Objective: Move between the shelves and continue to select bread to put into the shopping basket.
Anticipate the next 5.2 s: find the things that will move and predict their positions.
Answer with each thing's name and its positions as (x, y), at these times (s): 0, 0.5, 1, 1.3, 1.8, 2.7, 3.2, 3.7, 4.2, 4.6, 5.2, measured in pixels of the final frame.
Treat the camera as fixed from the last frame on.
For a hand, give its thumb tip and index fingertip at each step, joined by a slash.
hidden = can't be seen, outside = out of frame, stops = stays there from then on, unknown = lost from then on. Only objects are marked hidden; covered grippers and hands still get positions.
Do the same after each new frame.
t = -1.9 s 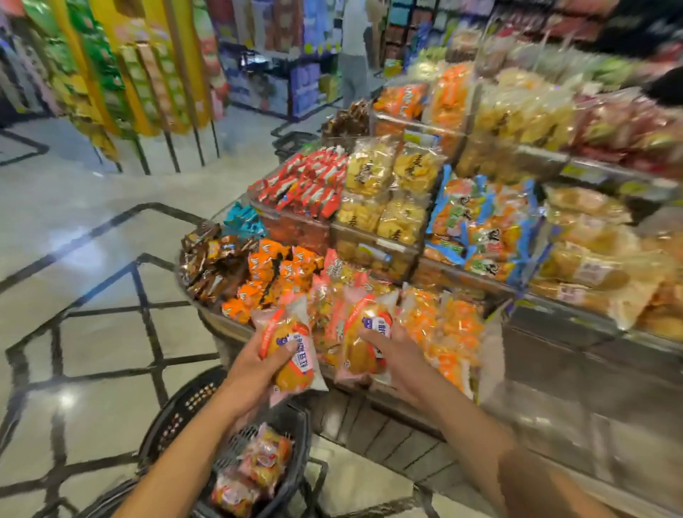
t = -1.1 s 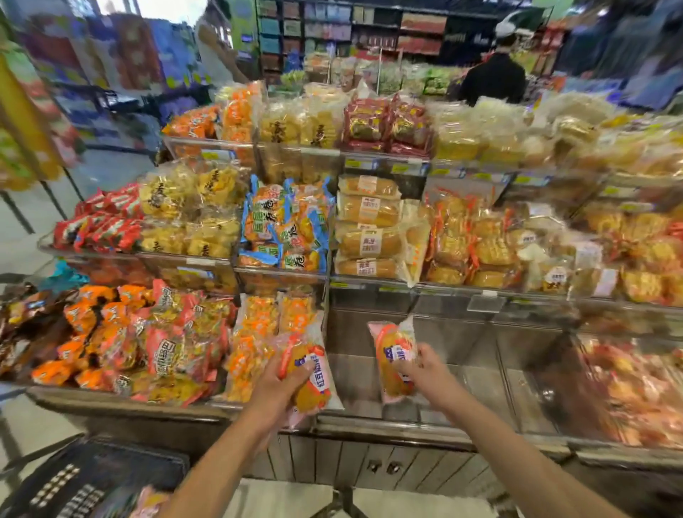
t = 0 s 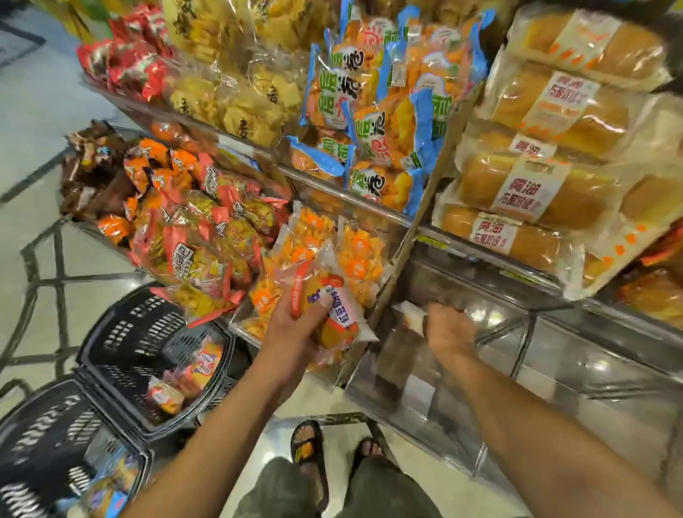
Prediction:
pink-edged red bean bun packet: (412, 318) (405, 330) (412, 319) (414, 315) stops
pink-edged red bean bun packet: (329, 310) (324, 299) (324, 298) (323, 297) (323, 300) (329, 308) (401, 289) (431, 327) (406, 331) (410, 334) (387, 381)
left hand: (330, 302)/(321, 277) (326, 297)/(317, 274) (324, 294)/(320, 276) (324, 294)/(319, 277) (322, 299)/(318, 278) (329, 298)/(326, 280) (418, 284)/(404, 259) (391, 320)/(381, 283) (384, 318)/(376, 284) (385, 317)/(378, 281) (257, 312)/(250, 279)
right hand: (435, 320)/(429, 315) (416, 336)/(417, 322) (437, 342)/(434, 321) (422, 350)/(416, 323) (421, 326)/(419, 317) (424, 325)/(427, 307) (405, 318)/(408, 283) (439, 354)/(445, 327) (426, 342)/(425, 322) (423, 342)/(430, 315) (319, 271)/(323, 237)

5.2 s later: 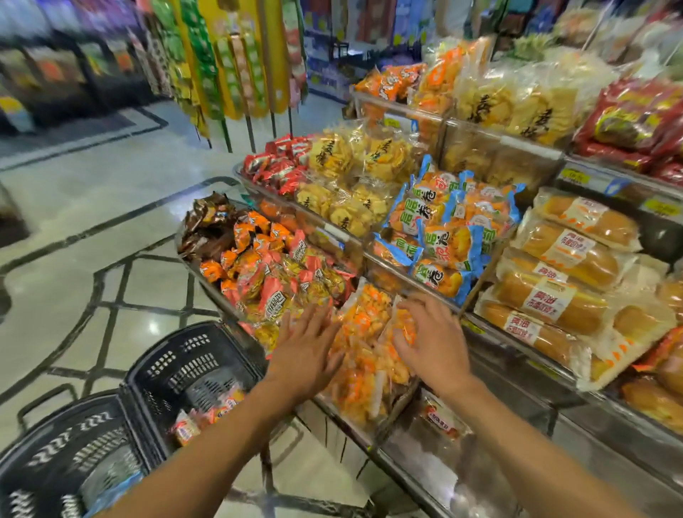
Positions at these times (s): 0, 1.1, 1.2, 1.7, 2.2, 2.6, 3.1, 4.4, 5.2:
pink-edged red bean bun packet: hidden hidden hidden (196, 412) (185, 420) (158, 434) (158, 447) (73, 421) (226, 471)
pink-edged red bean bun packet: hidden hidden hidden (216, 398) (216, 398) (216, 398) (230, 402) (150, 370) outside
left hand: (343, 350)/(336, 327) (97, 404)/(97, 399) (108, 423)/(107, 420) (148, 456)/(148, 441) (144, 440)/(143, 435) (148, 424)/(158, 428) (153, 434)/(157, 436) (68, 407)/(77, 403) (220, 473)/(241, 443)
right hand: (397, 328)/(400, 305) (148, 384)/(163, 367) (152, 396)/(166, 376) (174, 442)/(188, 421) (182, 425)/(184, 420) (159, 434)/(158, 430) (230, 401)/(236, 401) (135, 371)/(144, 369) outside

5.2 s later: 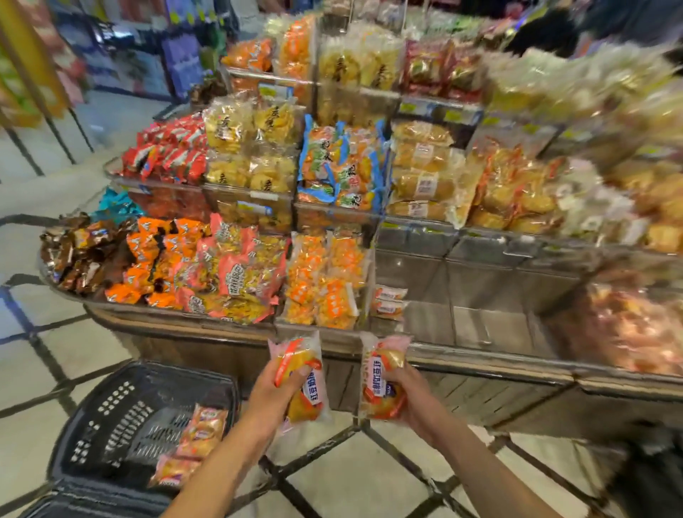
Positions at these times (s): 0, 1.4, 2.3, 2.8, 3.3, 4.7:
pink-edged red bean bun packet: (300, 379) (345, 299) (345, 290) (377, 266) (403, 264) (389, 308)
pink-edged red bean bun packet: (383, 377) (389, 304) (383, 313) (405, 294) stops
left hand: (310, 364)/(302, 352) (349, 282)/(335, 274) (350, 273)/(335, 269) (389, 248)/(370, 245) (383, 267)/(367, 250) (380, 286)/(370, 271)
right hand: (380, 380)/(377, 368) (392, 308)/(396, 302) (384, 309)/(385, 292) (394, 266)/(389, 256) (411, 271)/(413, 259) (394, 301)/(393, 291)

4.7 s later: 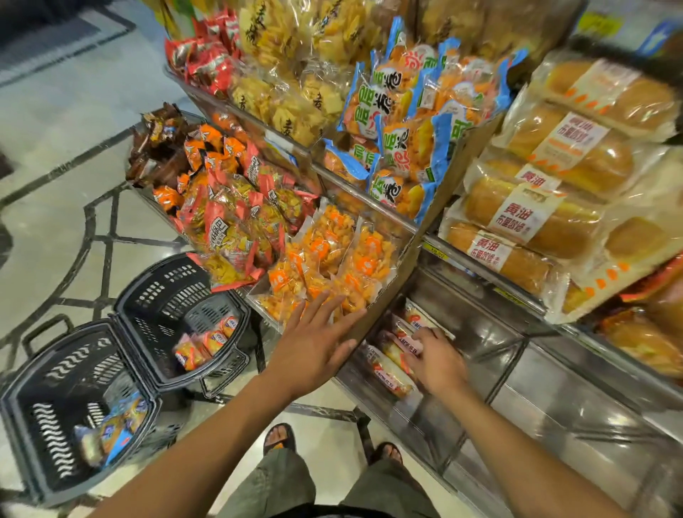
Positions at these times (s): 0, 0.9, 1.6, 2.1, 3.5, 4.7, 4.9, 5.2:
pink-edged red bean bun packet: hidden hidden hidden (162, 346) (139, 364) (12, 324) outside (20, 344)
pink-edged red bean bun packet: hidden hidden hidden (175, 333) (196, 337) (50, 313) (20, 326) (59, 357)
left hand: (352, 338)/(360, 307) (93, 338)/(91, 301) (49, 340)/(56, 325) (135, 365)/(132, 351) (135, 360)/(141, 360) (19, 304)/(42, 308) (0, 316)/(25, 307) (29, 340)/(60, 330)
right hand: (401, 353)/(413, 337) (144, 280)/(144, 242) (103, 311)/(116, 297) (159, 356)/(167, 342) (189, 346)/(203, 340) (24, 321)/(61, 305) outside/(31, 308) (55, 350)/(89, 334)

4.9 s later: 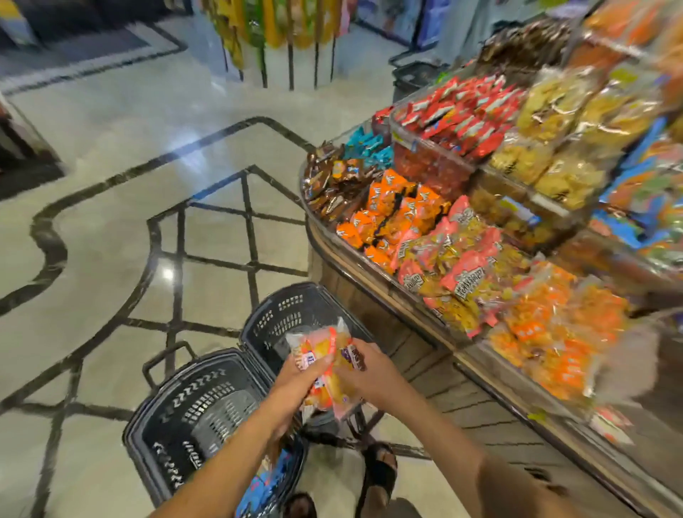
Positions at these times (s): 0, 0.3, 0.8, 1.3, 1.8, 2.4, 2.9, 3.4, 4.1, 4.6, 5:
pink-edged red bean bun packet: (313, 368) (411, 392) outside (634, 410) (600, 366) (610, 364) (662, 359) (642, 372) outside (673, 391) (632, 364)
pink-edged red bean bun packet: (344, 368) (440, 405) outside outside (617, 430) (591, 424) (612, 434) (589, 429) (627, 435) stops
left hand: (335, 357)/(333, 347) (438, 389)/(439, 378) outside (655, 409)/(621, 385) (609, 364)/(590, 353) (628, 360)/(591, 349) outside/(640, 344) (652, 370)/(634, 357) outside (661, 377)/(651, 347) (655, 375)/(645, 346)
right hand: (330, 368)/(332, 348) (448, 399)/(448, 382) outside outside (630, 444)/(619, 421) (604, 438)/(593, 417) (632, 438)/(615, 421) (613, 444)/(600, 428) outside outside/(681, 395) (646, 379)/(649, 372)

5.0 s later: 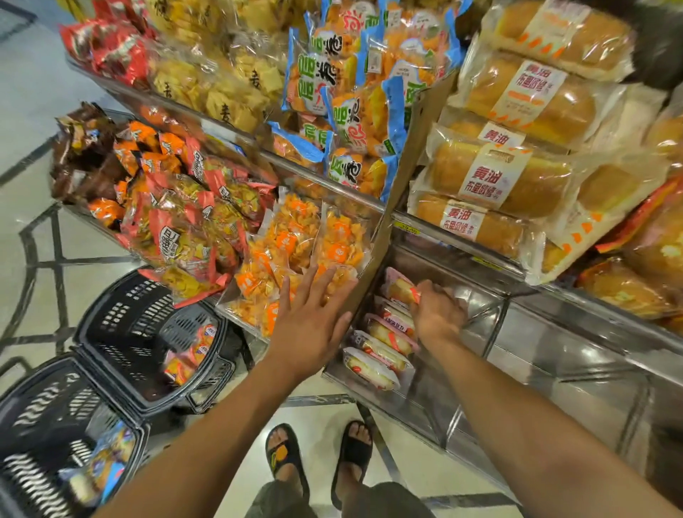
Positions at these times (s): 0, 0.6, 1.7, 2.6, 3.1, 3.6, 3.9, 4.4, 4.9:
pink-edged red bean bun packet: hidden hidden hidden (172, 369) (172, 369) (169, 368) (162, 366) (110, 370) (113, 381)
left hand: (346, 311)/(349, 278) (351, 317)/(350, 280) (163, 373)/(161, 328) (37, 445)/(46, 435) (110, 388)/(107, 375) (128, 388)/(125, 371) (125, 383)/(122, 370) (98, 363)/(110, 362) (110, 376)/(114, 375)
right hand: (414, 303)/(420, 295) (423, 310)/(424, 300) (270, 296)/(271, 262) (92, 376)/(101, 361) (153, 378)/(157, 368) (166, 379)/(175, 364) (161, 377)/(166, 369) (115, 377)/(124, 364) (195, 340)/(211, 332)

